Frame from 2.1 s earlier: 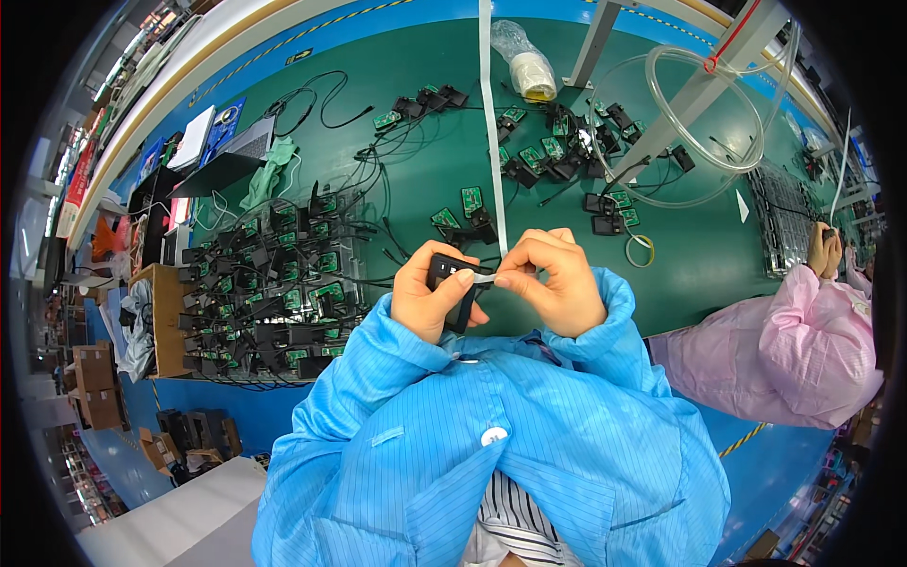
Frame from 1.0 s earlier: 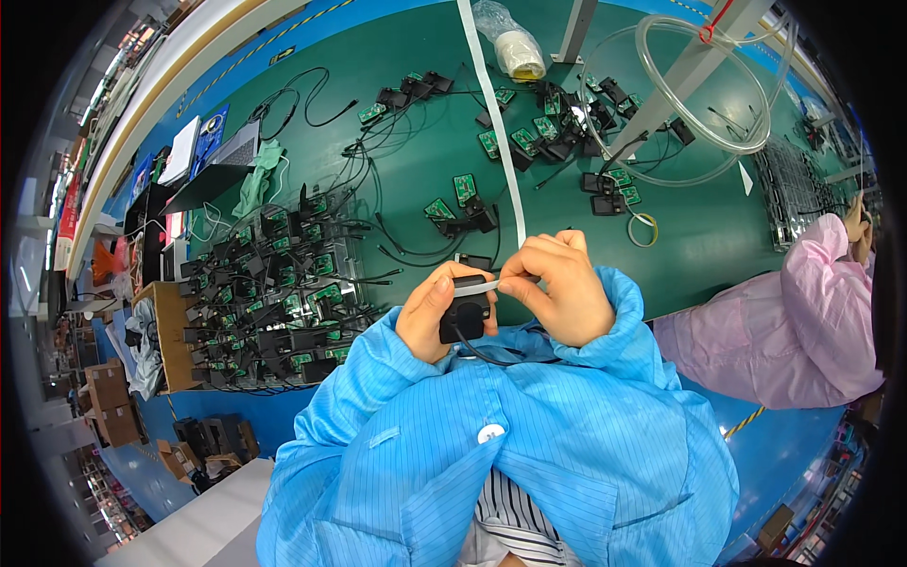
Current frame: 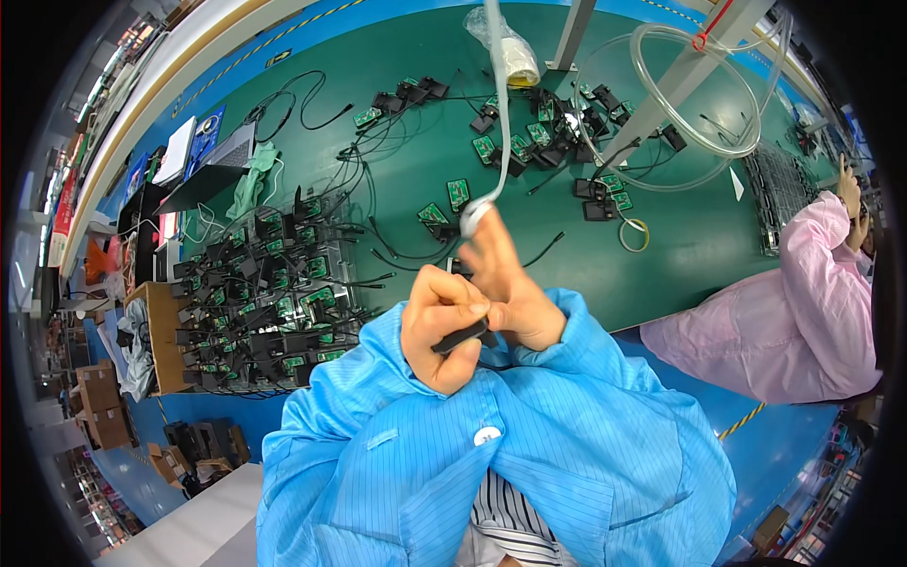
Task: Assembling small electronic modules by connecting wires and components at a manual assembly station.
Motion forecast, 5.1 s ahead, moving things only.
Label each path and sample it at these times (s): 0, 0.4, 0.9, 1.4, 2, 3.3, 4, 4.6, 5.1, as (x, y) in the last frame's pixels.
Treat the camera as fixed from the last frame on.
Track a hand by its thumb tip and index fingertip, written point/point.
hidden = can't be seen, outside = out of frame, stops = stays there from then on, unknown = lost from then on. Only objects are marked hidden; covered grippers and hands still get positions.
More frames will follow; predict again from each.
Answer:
black display module with cable: (462, 336) (486, 325) (397, 282) (428, 281) stops
black display module with cable: (461, 200) (461, 200) (461, 200) (461, 200) (456, 190) (480, 219) (447, 274) (465, 288) (445, 313)
long white tape strip: (503, 113) (405, 135) (526, 105) (476, 129) (511, 102) (442, 80) (475, 63) (460, 91) (461, 106)
left hand: (478, 332)/(479, 301) (494, 322)/(512, 277) (384, 270)/(385, 259) (410, 267)/(406, 251) (445, 187)/(442, 187) (464, 271)/(461, 246) (418, 267)/(408, 233) (430, 267)/(431, 247) (442, 269)/(441, 256)
right hand: (474, 321)/(479, 207) (469, 293)/(487, 200) (569, 222)/(593, 172) (577, 223)/(581, 199) (599, 215)/(596, 204) (516, 248)/(540, 157) (463, 281)/(496, 197) (460, 311)/(520, 231) (457, 331)/(475, 305)

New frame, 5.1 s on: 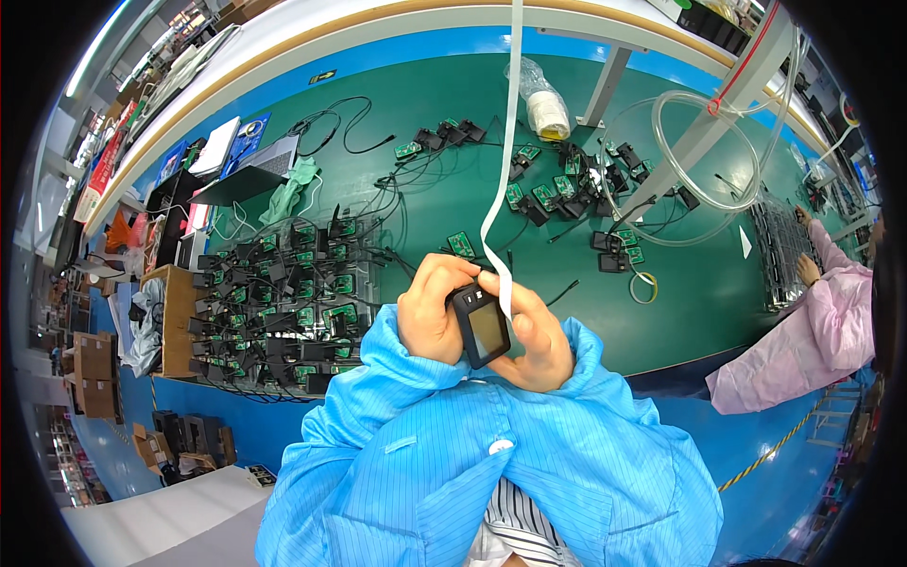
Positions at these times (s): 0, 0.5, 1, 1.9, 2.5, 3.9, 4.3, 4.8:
black display module with cable: (480, 325) (492, 301) (482, 286) (465, 289) (484, 303) (499, 329) (488, 327) (489, 329)
long white tape strip: (507, 156) (516, 140) (509, 141) (509, 149) (503, 163) (529, 170) (550, 174) (546, 173)
left hand: (472, 295)/(474, 283) (481, 301)/(487, 275) (489, 294)/(478, 264) (474, 288)/(472, 262) (491, 305)/(491, 282) (483, 310)/(509, 310) (470, 298)/(499, 302) (475, 318)/(495, 313)
right hand: (477, 353)/(505, 323) (488, 340)/(510, 259) (481, 323)/(510, 266) (524, 293)/(546, 239) (510, 299)/(504, 242) (508, 317)/(506, 307) (520, 313)/(527, 315) (519, 313)/(522, 308)

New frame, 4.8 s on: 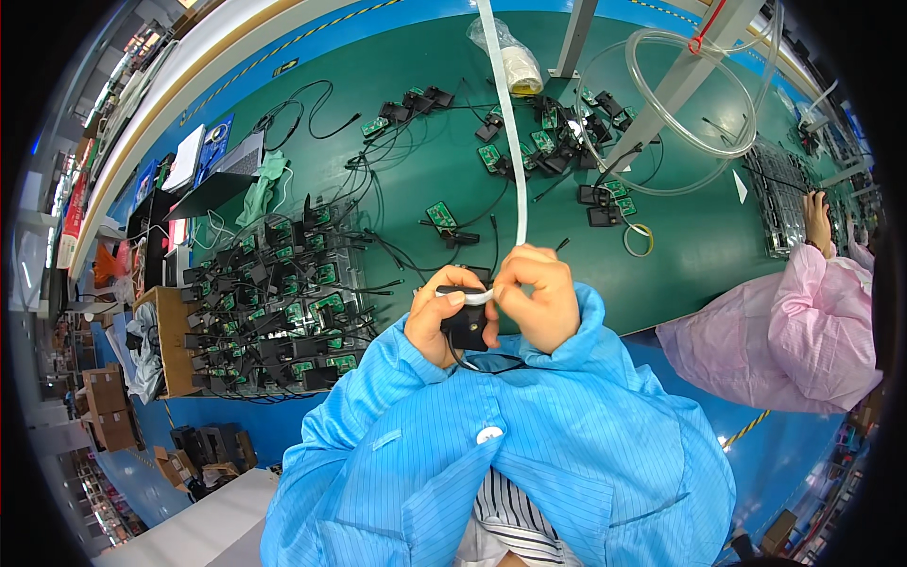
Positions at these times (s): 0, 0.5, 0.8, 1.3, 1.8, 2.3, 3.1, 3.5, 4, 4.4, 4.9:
black display module with cable: (463, 316) (477, 330) (485, 337) (397, 267) (428, 241) stops
black display module with cable: (444, 221) (444, 221) (444, 221) (444, 221) (444, 221) (426, 169) (509, 247) (462, 240) (468, 264) (468, 275) (470, 296)
long white tape strip: (512, 135) (508, 121) (418, 151) (510, 116) (505, 100) (525, 89) (475, 98) (472, 84) (456, 80) (481, 87) (502, 127)
left hand: (450, 304)/(473, 295) (492, 328)/(497, 300) (492, 338)/(520, 304) (384, 253)/(387, 237) (433, 233)/(434, 220) (409, 189)/(418, 176) (409, 238)/(403, 211) (458, 242)/(411, 236) (408, 257)/(400, 219) (441, 276)/(442, 245) (444, 279)/(441, 257)
right hand: (500, 290)/(503, 284) (495, 315)/(477, 238) (504, 308)/(459, 251) (570, 228)/(576, 187) (586, 221)/(599, 184) (576, 217)/(592, 178) (522, 247)/(549, 199) (491, 253)/(493, 212) (495, 275)/(533, 199) (496, 298)/(515, 218) (490, 332)/(482, 301)

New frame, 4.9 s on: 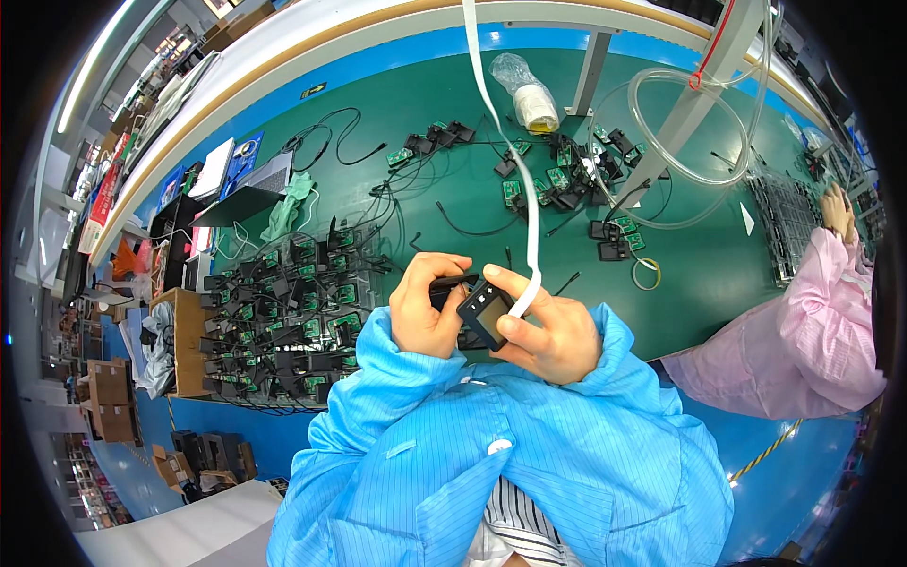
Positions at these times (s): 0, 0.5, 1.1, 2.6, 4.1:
black display module with cable: (485, 312) (486, 335) (481, 297) (479, 307) (429, 322)
long white tape strip: (517, 159) (532, 169) (525, 133) (475, 161) (538, 195)
left hand: (462, 296)/(460, 274) (472, 294)/(474, 278) (489, 290)/(490, 266) (490, 304)/(492, 279) (443, 307)/(440, 292)
right hand: (502, 347)/(496, 309) (487, 366)/(503, 324) (477, 337)/(498, 260) (509, 301)/(514, 288) (525, 297)/(519, 257)

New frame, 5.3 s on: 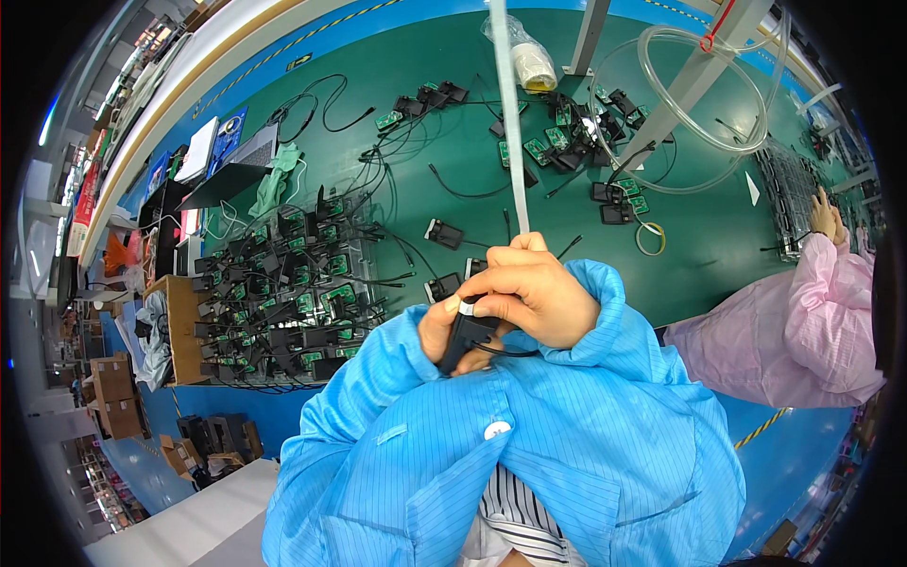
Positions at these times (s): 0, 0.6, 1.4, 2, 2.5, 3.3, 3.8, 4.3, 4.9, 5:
black display module with cable: (466, 337) (476, 304) (468, 322) (485, 346) (442, 263) (420, 221) stops
black display module with cable: (516, 162) (516, 162) (516, 162) (516, 162) (516, 162) (516, 162) (513, 162) (504, 226) (491, 293) (494, 295)
long white tape strip: (513, 142) (554, 150) (528, 149) (499, 133) (484, 126) (650, 93) (698, 100) (614, 92) (590, 121) (544, 130)
left hand: (454, 298)/(492, 315) (447, 275)/(490, 272) (445, 307)/(476, 299) (502, 346)/(515, 308) (493, 344)/(524, 328) (401, 205)/(398, 200) (513, 182)/(519, 159) (508, 233)/(495, 220) (455, 269)/(473, 267) (449, 262)/(474, 259)
right hand: (476, 310)/(471, 302) (514, 282)/(514, 276) (506, 297)/(503, 302) (512, 356)/(493, 218) (496, 328)/(474, 214) (523, 265)/(527, 266) (554, 248)/(554, 247) (560, 225)/(566, 182) (513, 328)/(520, 231) (509, 321)/(521, 227)

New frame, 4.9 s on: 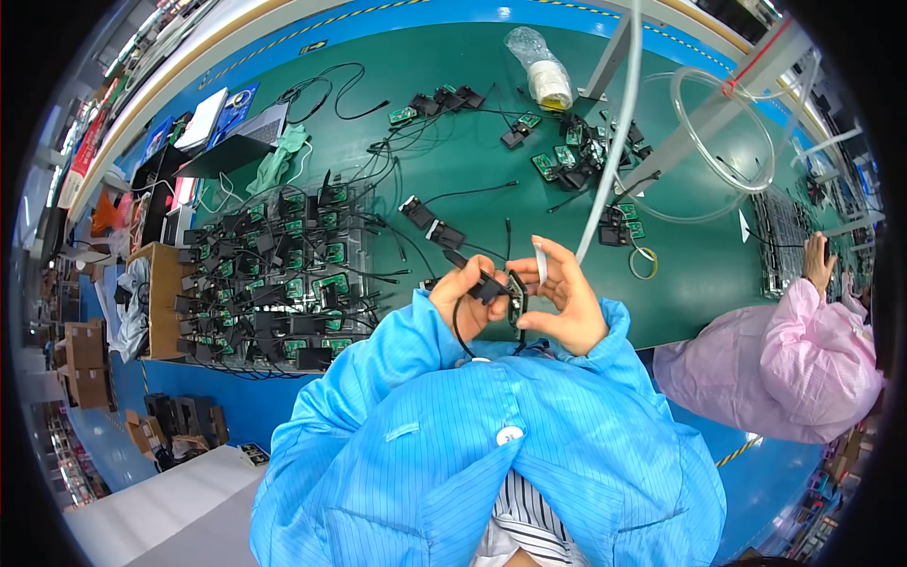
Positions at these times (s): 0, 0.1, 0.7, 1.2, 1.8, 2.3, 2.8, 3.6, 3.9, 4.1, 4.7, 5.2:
black display module with cable: (503, 295) (507, 296) (484, 290) (501, 274) (488, 297) (496, 282) (481, 294) (494, 302) (480, 294) (478, 295) (499, 320) (493, 315)
long white tape strip: (618, 142) (574, 144) (521, 117) (593, 120) (539, 131) (554, 124) (543, 144) (545, 146) (553, 152) (541, 152) (551, 143) (591, 159)
left hand: (467, 267)/(484, 268) (464, 259)/(487, 259) (473, 238)/(478, 229) (458, 273)/(467, 243) (480, 270)/(481, 247) (502, 289)/(505, 251) (492, 292)/(492, 260) (505, 299)/(506, 270) (495, 282)/(491, 262) (489, 277)/(488, 264) (502, 294)/(515, 286) (487, 286)/(509, 285)
right hand: (520, 332)/(537, 237) (517, 324)/(539, 234) (501, 285)/(514, 223) (494, 305)/(554, 234) (489, 332)/(542, 257) (498, 312)/(521, 259) (543, 295)/(551, 248) (524, 288)/(534, 229) (522, 292)/(526, 260) (521, 296)/(527, 276) (509, 300)/(508, 292) (533, 291)/(542, 296)

